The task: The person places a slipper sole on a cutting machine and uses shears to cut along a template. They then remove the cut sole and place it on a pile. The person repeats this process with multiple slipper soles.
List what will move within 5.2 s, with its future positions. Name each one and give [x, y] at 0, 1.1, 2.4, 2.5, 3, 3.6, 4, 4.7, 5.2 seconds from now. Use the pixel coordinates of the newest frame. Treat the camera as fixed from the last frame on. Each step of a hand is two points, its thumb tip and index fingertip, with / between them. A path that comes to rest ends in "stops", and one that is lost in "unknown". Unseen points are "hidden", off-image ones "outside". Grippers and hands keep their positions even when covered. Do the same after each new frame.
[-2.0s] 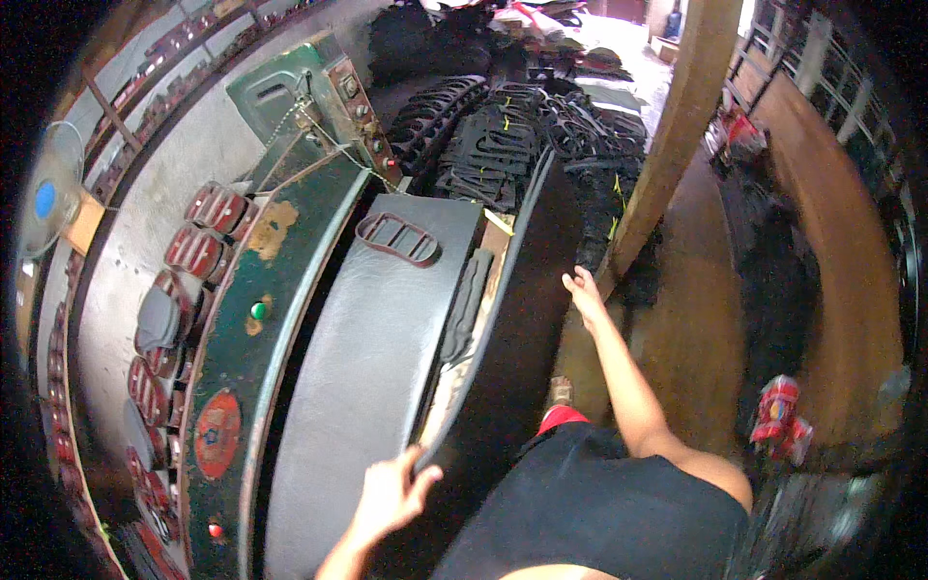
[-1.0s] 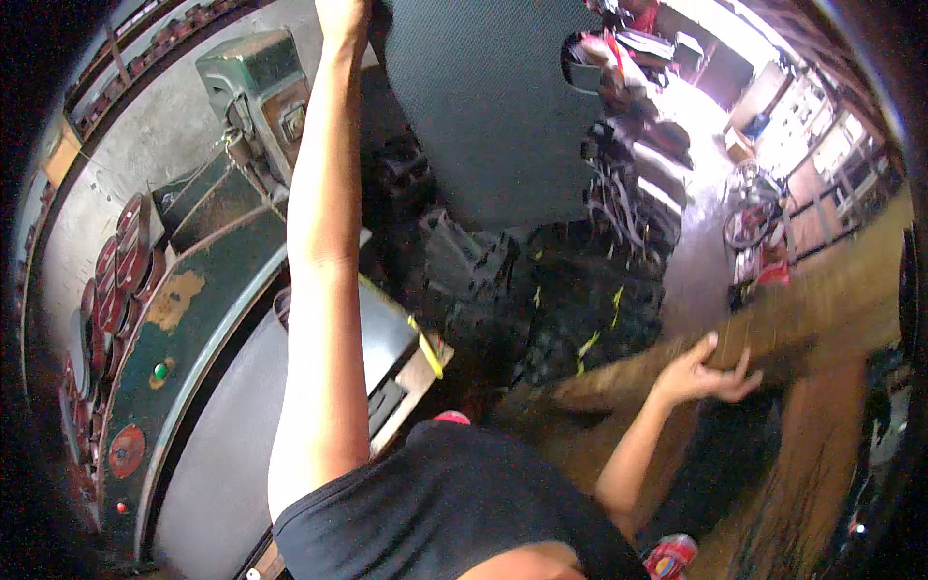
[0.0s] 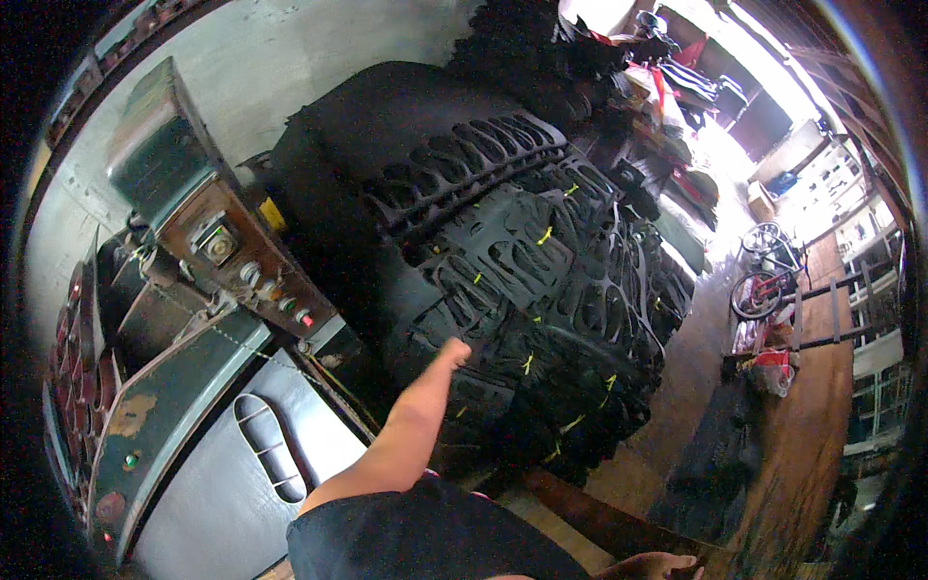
red sole-shaped cutting die with crossbars: [270, 448] [284, 466] hidden hidden hidden hidden hidden hidden hidden
left hand: [459, 357]/[456, 355] [331, 535]/[304, 521] unknown
right hand: [679, 539]/[704, 540] outside/[570, 568] outside outside outside outside outside outside outside/[197, 578]

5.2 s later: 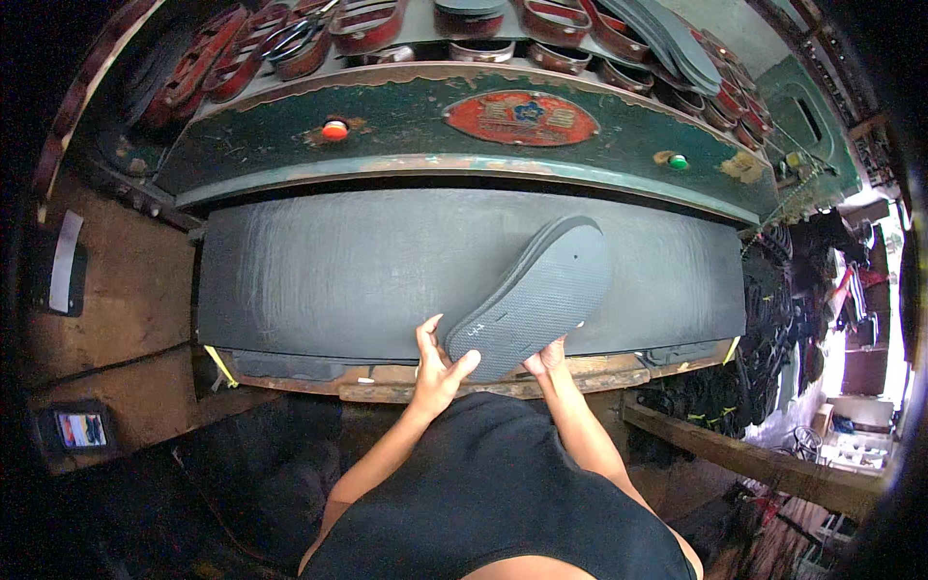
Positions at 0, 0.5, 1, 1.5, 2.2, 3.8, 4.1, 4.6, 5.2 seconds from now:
thick stack of dark gray soles: [528, 297] [555, 304] [546, 309] [545, 309] [542, 308] [567, 331] [554, 341] [552, 337] [555, 344]
pair of gray soles with white marking: hidden hidden [422, 256] [431, 277] [406, 253] [407, 286] stops
left hand: [476, 351]/[438, 310] [516, 360]/[502, 301] [362, 303]/[426, 295] [419, 345]/[391, 300] [427, 319]/[399, 282] [507, 389]/[496, 341] [491, 385]/[489, 341] [510, 373]/[489, 321] [508, 380]/[498, 336]
right hand: [573, 320]/[525, 289] [589, 330]/[543, 295] [593, 331]/[547, 299] [590, 329]/[545, 299] [584, 326]/[543, 297] [616, 336]/[600, 309] [633, 327]/[630, 297] [648, 330]/[630, 301] [641, 339]/[631, 312]

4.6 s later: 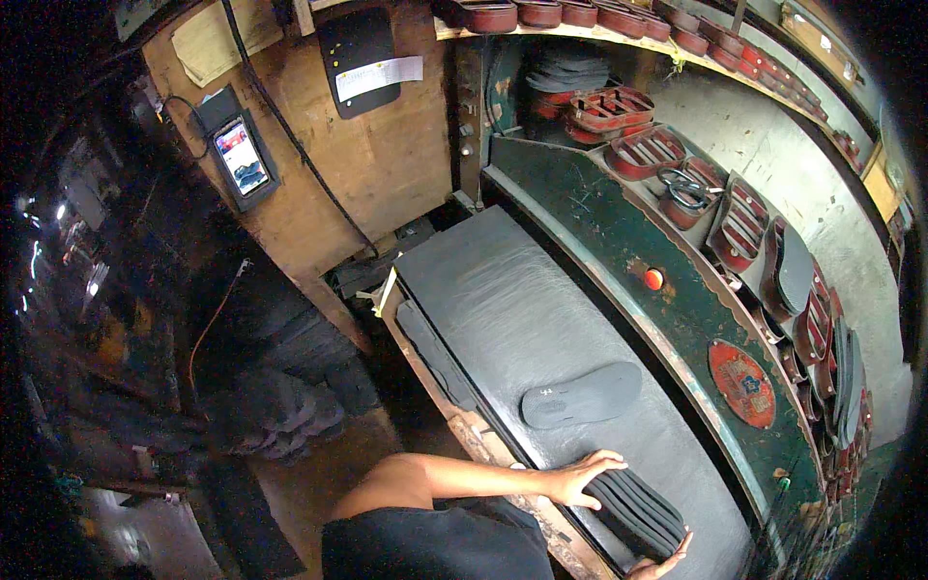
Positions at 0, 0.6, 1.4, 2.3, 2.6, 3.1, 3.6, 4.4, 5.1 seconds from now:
thick stack of dark gray soles: [635, 510] [629, 517] [622, 498] [659, 491] [659, 491] [659, 491] [661, 482] [647, 495] [651, 503]
pair of gray soles with white marking: [581, 396] [581, 396] [581, 396] [638, 430] [631, 443] [654, 498] [648, 512] [629, 567] [625, 564]
left hand: [592, 508]/[624, 465] [584, 511]/[618, 479] [591, 459]/[592, 436] [607, 407]/[635, 449] [609, 414]/[637, 457] [604, 526]/[648, 481] [627, 517]/[648, 481] [594, 513]/[633, 479] [598, 510]/[634, 489]
right hand: [686, 554]/[689, 530] [672, 558]/[679, 540] [643, 519]/[670, 517] [640, 493]/[667, 484] [653, 497]/[671, 490] [663, 526]/[666, 497] [668, 530]/[664, 508] [650, 579]/[647, 568] [645, 578]/[642, 569]

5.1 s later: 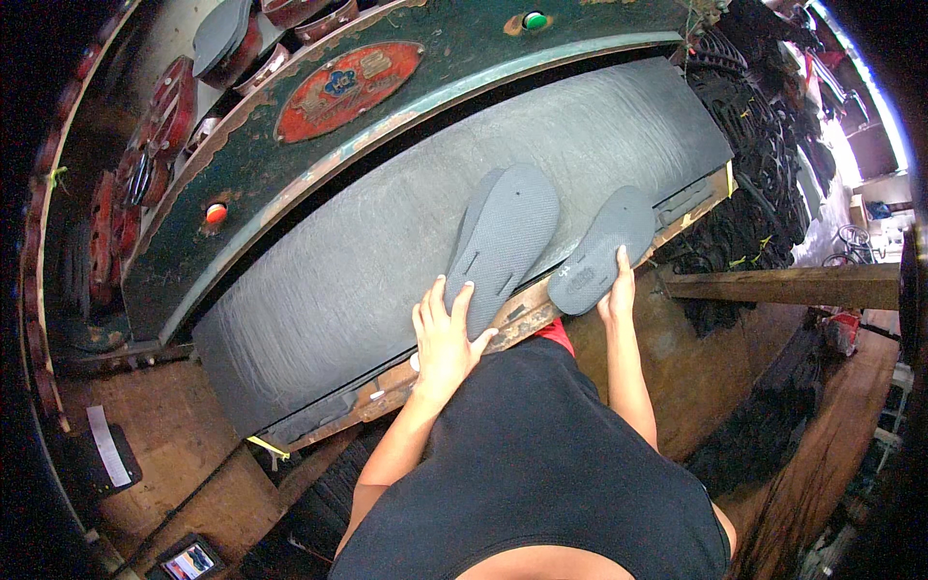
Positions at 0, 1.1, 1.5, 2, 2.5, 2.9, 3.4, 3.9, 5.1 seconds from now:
thick stack of dark gray soles: [500, 249] [493, 244] [503, 254] [502, 282] [389, 307] [210, 311] [71, 311] [108, 295] [100, 310]
pair of gray soles with white marking: [602, 251] [597, 249] [605, 251] [612, 265] [612, 265] [610, 237] [586, 221] [576, 218] [567, 209]
left hand: [484, 330]/[464, 286] [470, 327]/[443, 277] [490, 340]/[453, 286] [498, 365]/[450, 312] [398, 374]/[351, 337] [239, 408]/[208, 380] [96, 344]/[94, 333] [171, 391]/[138, 365] [139, 371]/[115, 376]
right hand: [623, 247]/[612, 240] [617, 244]/[607, 238] [624, 245]/[611, 237] [635, 266]/[615, 258] [636, 264]/[613, 255] [630, 233]/[616, 229] [606, 221]/[603, 223] [593, 216]/[614, 218] [485, 36]/[477, 22]

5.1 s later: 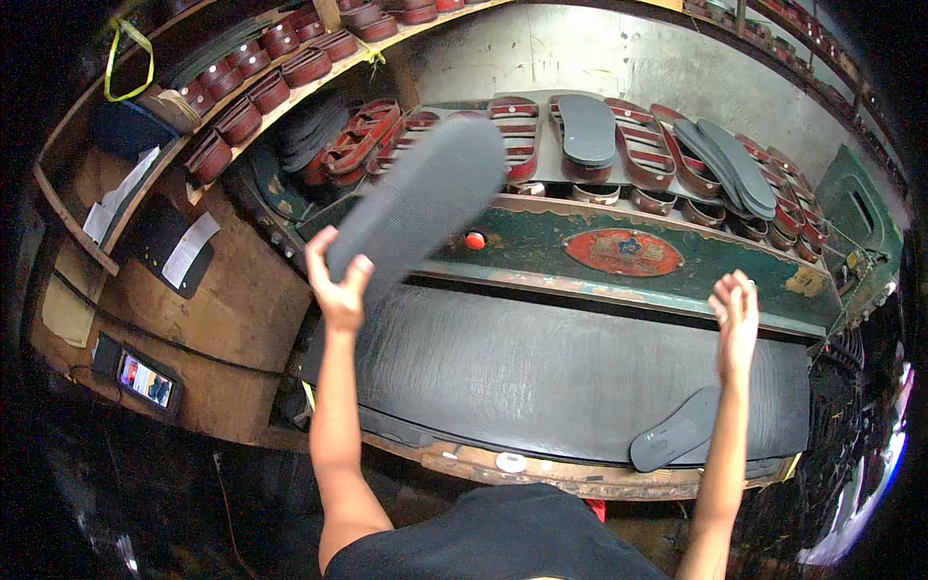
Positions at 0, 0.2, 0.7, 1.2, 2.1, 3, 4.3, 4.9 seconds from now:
thick stack of dark gray soles: [418, 200] [356, 126] [362, 109] stops
pair of gray soles with white marking: [679, 428] [679, 428] [679, 428] [679, 428] [705, 400] [767, 422] [805, 426] [750, 431]
small fanned stack of gray soles: [728, 167] [728, 167] [741, 150] [778, 174] [791, 188] stops
red sole-shaped cutting die with shiny rim: [684, 154] [684, 154] [684, 154] [684, 154] [707, 141] [714, 116] [750, 224] [762, 235]
left hand: [373, 260]/[340, 234] [312, 170]/[310, 166] [317, 113]/[324, 125] [390, 94]/[369, 91] [722, 176]/[718, 157] [733, 109]/[722, 104] [773, 272]/[769, 232] [762, 327]/[771, 272]
right hand: [735, 293]/[732, 275] [785, 220]/[759, 227] [774, 178]/[768, 176] [794, 185]/[777, 198] [682, 419]/[722, 402] [764, 445]/[782, 426] [793, 461]/[802, 432] [727, 453]/[753, 438]

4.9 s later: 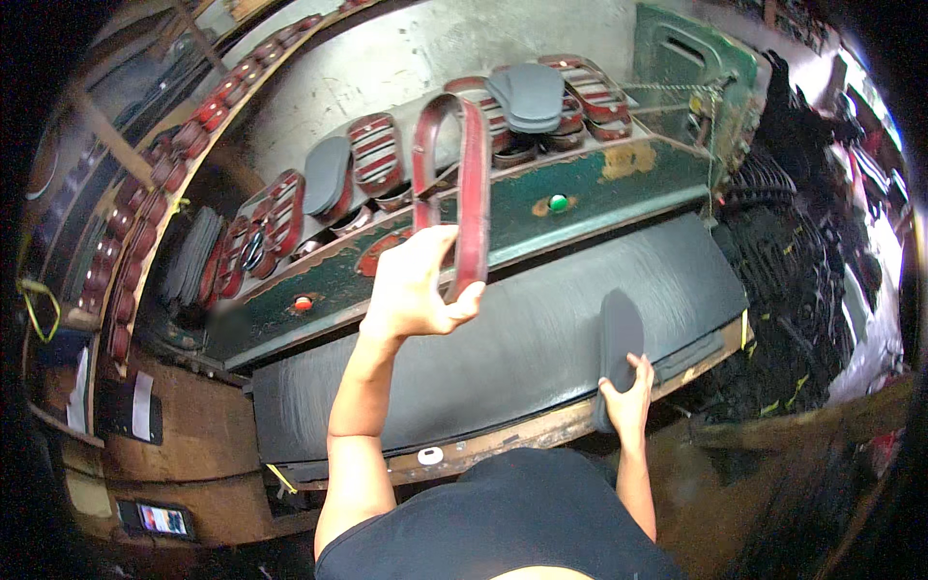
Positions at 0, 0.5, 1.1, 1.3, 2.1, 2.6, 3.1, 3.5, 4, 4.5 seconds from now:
pair of gray soles with white marking: [619, 355] [611, 349] [602, 366] stops
red sole-shaped cutting die with shiny rim: [451, 196] [461, 145] [431, 120] [429, 121] [430, 135] stops
red cutting die topped with gray sole: [328, 175] [328, 175] [328, 175] [328, 175] [332, 166] [323, 184] [281, 217] stops
red steel sole-shaped cutting die: hidden hidden hidden hidden hidden hidden [334, 200] [327, 189] [321, 169] [554, 330]
left hand: [479, 288]/[460, 231] [486, 191]/[468, 153] [466, 140]/[442, 115] [459, 142]/[437, 117] [366, 164]/[331, 152] [339, 199]/[298, 200] [298, 228]/[265, 236] [372, 204]/[349, 187] [332, 178]/[325, 176] [559, 403]/[554, 381]
right hand: [607, 385]/[634, 357] [603, 370]/[628, 353] [612, 409]/[618, 398] [606, 410]/[612, 397] [608, 399]/[614, 392] [613, 407]/[619, 397] [621, 414]/[624, 403] [613, 409]/[619, 401] [579, 409]/[581, 403] [582, 397]/[582, 395]

